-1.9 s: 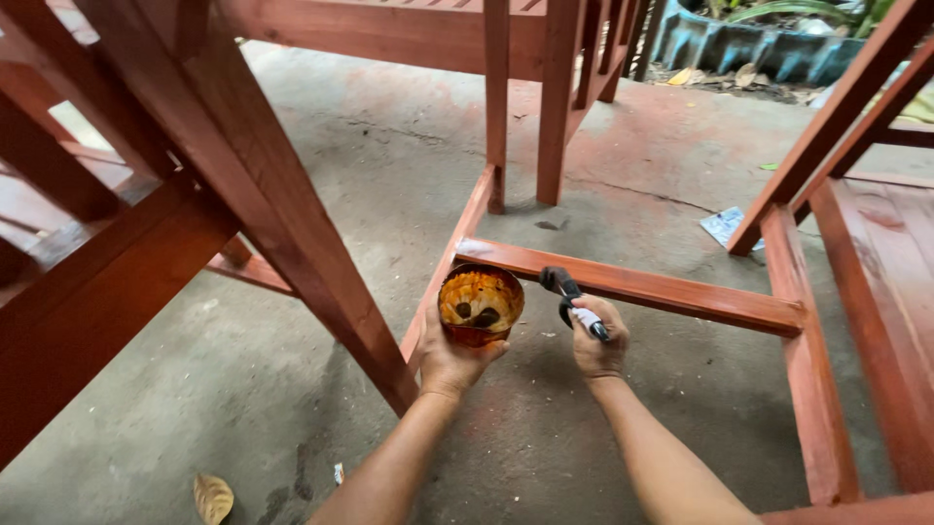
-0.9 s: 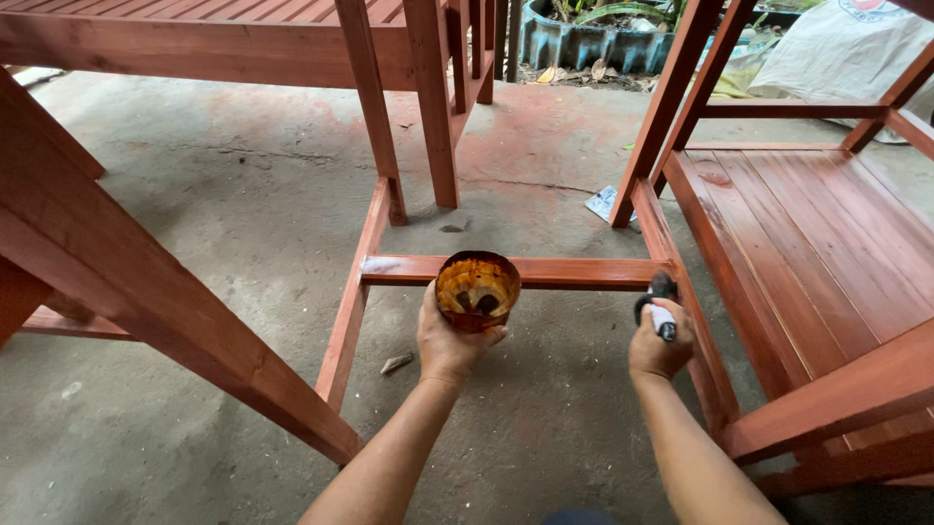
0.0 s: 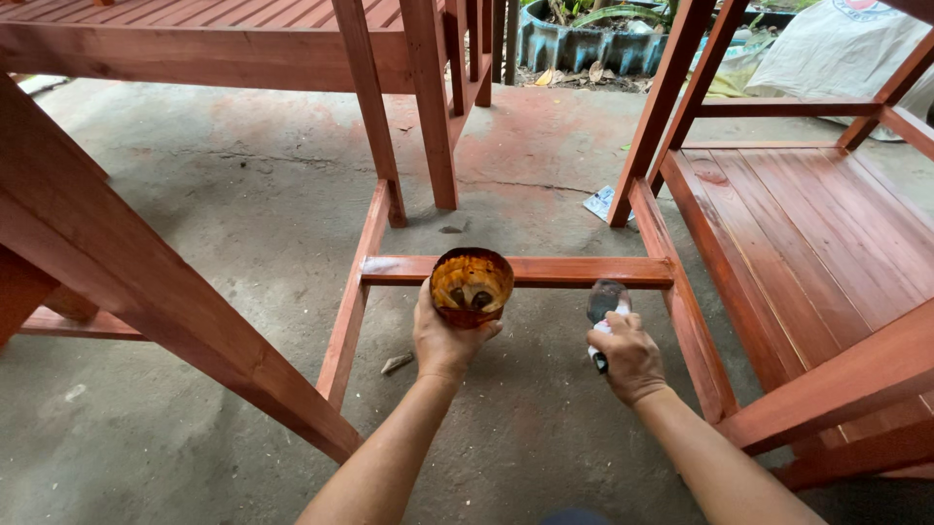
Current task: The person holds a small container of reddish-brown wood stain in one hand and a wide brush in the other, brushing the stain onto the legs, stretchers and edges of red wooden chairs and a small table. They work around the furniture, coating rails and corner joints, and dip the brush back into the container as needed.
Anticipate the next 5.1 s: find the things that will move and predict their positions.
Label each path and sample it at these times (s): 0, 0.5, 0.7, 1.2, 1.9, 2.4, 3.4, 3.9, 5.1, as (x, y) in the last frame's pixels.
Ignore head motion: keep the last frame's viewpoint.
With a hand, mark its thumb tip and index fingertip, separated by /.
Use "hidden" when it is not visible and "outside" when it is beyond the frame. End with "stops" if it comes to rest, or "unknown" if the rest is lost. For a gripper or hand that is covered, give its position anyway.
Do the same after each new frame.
small plastic stain container: (471, 287) (482, 285) (480, 293) (535, 300) (548, 301) (561, 298) (549, 294) (559, 296) (543, 306)
cloth-wrapped paintbrush: (604, 321) (615, 331) (624, 322) (633, 317) (660, 341) (676, 376) (672, 366) (668, 397) (685, 377)
left hand: (500, 325)/(433, 277) (511, 325)/(445, 272) (508, 332)/(447, 279) (560, 344)/(501, 277) (572, 348)/(523, 279) (584, 349)/(535, 277) (572, 347)/(522, 274) (584, 349)/(533, 274) (567, 357)/(514, 289)
right hand: (604, 345)/(593, 339) (603, 356)/(602, 360) (611, 347)/(610, 350) (612, 332)/(616, 334) (634, 366)/(633, 358) (657, 401)/(653, 403) (635, 385)/(640, 379) (649, 395)/(655, 393) (674, 367)/(665, 366)

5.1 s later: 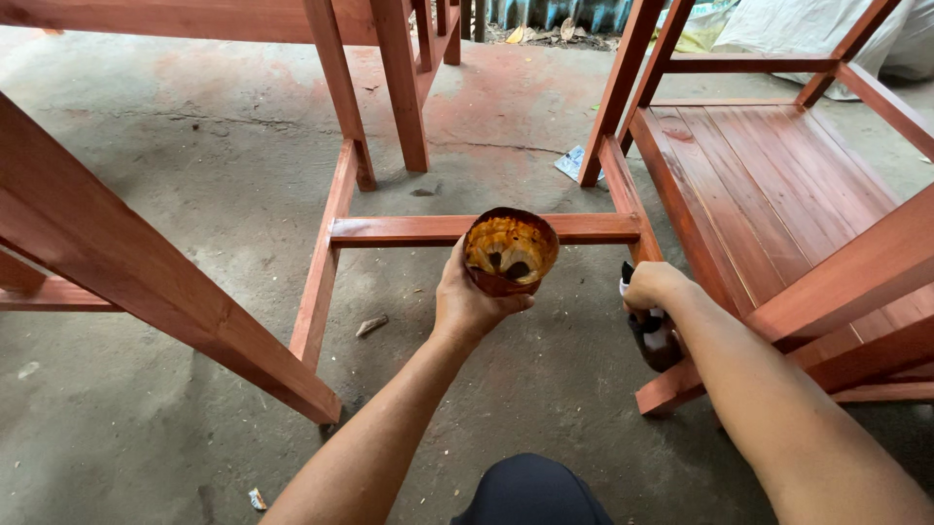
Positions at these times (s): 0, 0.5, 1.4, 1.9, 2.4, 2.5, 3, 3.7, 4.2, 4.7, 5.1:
small plastic stain container: (509, 252) (508, 246) (494, 255) (492, 263) (481, 290) (476, 291) (448, 286) (389, 312) (379, 327) (370, 337) (366, 342)
cloth-wrapped paintbrush: (647, 321) (626, 263) (591, 285) (581, 290) (548, 247) (508, 271) (470, 277) (444, 278) (380, 266) (366, 280) (371, 268)
left hand: (532, 302)/(481, 236) (535, 292)/(483, 227) (518, 301)/(463, 240) (512, 291)/(471, 245) (488, 322)/(447, 258) (489, 320)/(446, 256) (471, 323)/(440, 271) (415, 349)/(361, 300) (400, 366)/(349, 303) (363, 360)/(356, 313) (389, 386)/(347, 318)
right hand: (636, 312)/(629, 312) (627, 268)/(616, 263) (596, 283)/(588, 285) (598, 302)/(589, 297) (549, 266)/(543, 251) (508, 285)/(498, 277) (477, 290)/(475, 292) (473, 275)/(460, 273) (374, 278)/(363, 286) (379, 285)/(369, 296) (378, 270)/(380, 265)

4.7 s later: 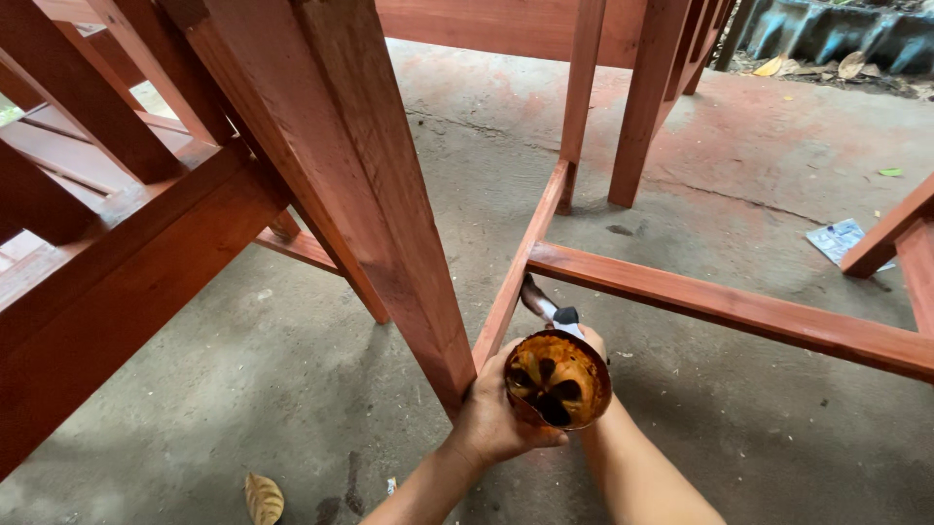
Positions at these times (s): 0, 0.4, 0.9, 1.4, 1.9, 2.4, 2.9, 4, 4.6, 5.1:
small plastic stain container: (556, 382) (551, 386) (552, 311) (552, 293) (565, 291) (562, 285) (552, 275) (540, 310) (538, 281) (623, 298)
cloth-wrapped paintbrush: (552, 311) (562, 301) (594, 362) (558, 379) (556, 370) (610, 323) (604, 313) (600, 324) (607, 292) (860, 355)
left hand: (551, 410)/(541, 347) (566, 448)/(536, 352) (581, 364)/(522, 290) (578, 352)/(519, 280) (590, 351)/(532, 274) (594, 347)/(534, 268) (586, 332)/(527, 254) (580, 368)/(514, 290) (576, 333)/(516, 275) (656, 361)/(593, 282)
right hand: (564, 321)/(550, 329) (570, 305)/(573, 301) (552, 364)/(555, 339) (562, 387)/(561, 369) (554, 368)/(554, 347) (563, 325)/(567, 299) (562, 292)/(572, 274) (561, 312)/(572, 291) (585, 280)/(592, 272) (873, 349)/(896, 347)

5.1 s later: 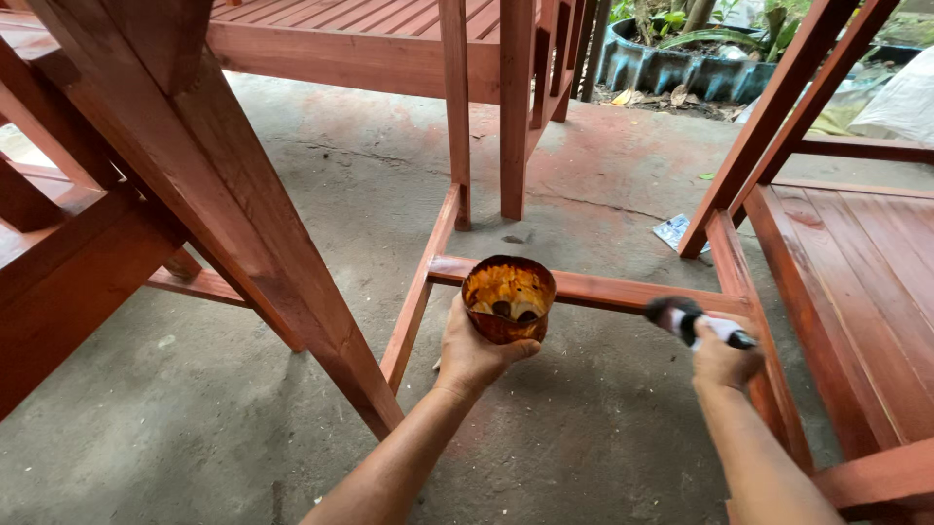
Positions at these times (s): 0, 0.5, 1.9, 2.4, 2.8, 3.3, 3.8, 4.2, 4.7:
small plastic stain container: (508, 299) (525, 339) (455, 356) (441, 353) (430, 363) (368, 356) (365, 350) (369, 342) (331, 346)
cloth-wrapped paintbrush: (695, 324) (683, 281) (514, 272) (535, 197) (486, 202) (432, 208) (435, 196) (459, 150) (520, 148)
left hand: (538, 348)/(483, 288) (545, 385)/(493, 318) (448, 415)/(459, 318) (414, 427)/(427, 318) (396, 444)/(408, 381) (350, 446)/(356, 343) (350, 442)/(345, 344) (344, 434)/(351, 323) (308, 438)/(337, 317)
right hand: (702, 318)/(715, 314) (695, 275)/(714, 257) (532, 258)/(531, 240) (575, 212)/(556, 200) (525, 207)/(507, 194) (463, 206)/(449, 195) (467, 191)/(467, 182) (498, 145)/(486, 133) (563, 160)/(537, 136)

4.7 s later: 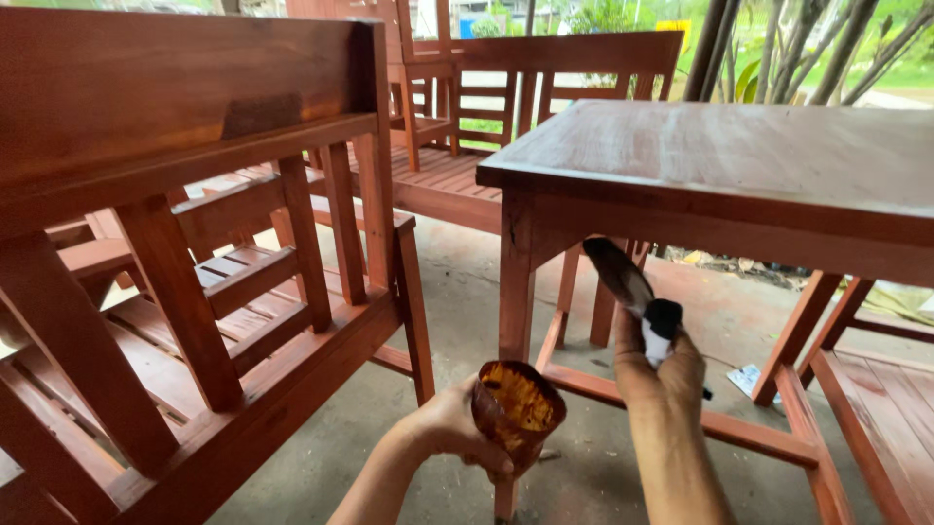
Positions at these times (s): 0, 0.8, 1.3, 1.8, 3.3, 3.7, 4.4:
small plastic stain container: (517, 411) (520, 400) (487, 388) (484, 404) (473, 438) (471, 466) (496, 476)
cloth-wrapped paintbrush: (645, 305) (658, 297) (587, 324) (569, 413) (554, 497) (571, 449) (525, 507)
left hand: (507, 466)/(512, 395) (508, 452)/(507, 380) (484, 440)/(470, 366) (494, 457)/(461, 388) (501, 485)/(449, 427) (495, 511)/(440, 445) (508, 509)/(468, 441)
right hand: (674, 316)/(657, 300) (684, 312)/(672, 297) (611, 335)/(599, 328) (582, 417)/(587, 416) (554, 496)/(570, 498) (575, 453)/(587, 446) (523, 518)/(515, 510)

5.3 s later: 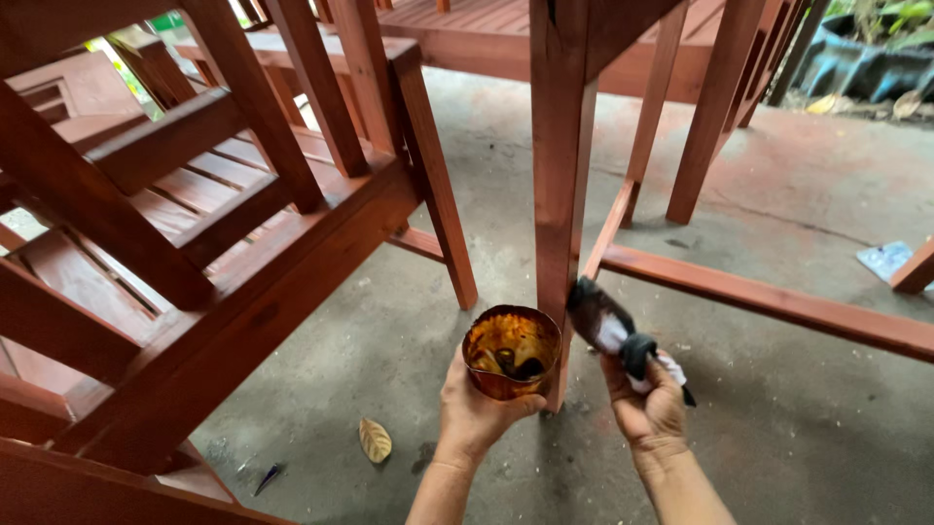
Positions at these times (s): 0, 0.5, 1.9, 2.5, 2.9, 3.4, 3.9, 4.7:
small plastic stain container: (511, 353) (500, 353) (509, 348) (497, 350) (499, 349) (485, 339) (477, 307) (471, 306)
cloth-wrapped paintbrush: (628, 343) (628, 426) (678, 304) (613, 418) (599, 446) (557, 433) (582, 353) (588, 322)
left hand: (548, 400)/(490, 332) (538, 396)/(491, 342) (551, 393)/(488, 334) (536, 392)/(477, 344) (536, 391)/(473, 341) (525, 379)/(456, 331) (514, 352)/(438, 303) (508, 348)/(429, 293)
right hand: (648, 355)/(648, 345) (634, 419)/(647, 417) (699, 316)/(697, 307) (612, 413)/(626, 411) (598, 437)/(610, 434) (568, 440)/(554, 433) (592, 367)/(582, 356) (586, 341)/(585, 348)

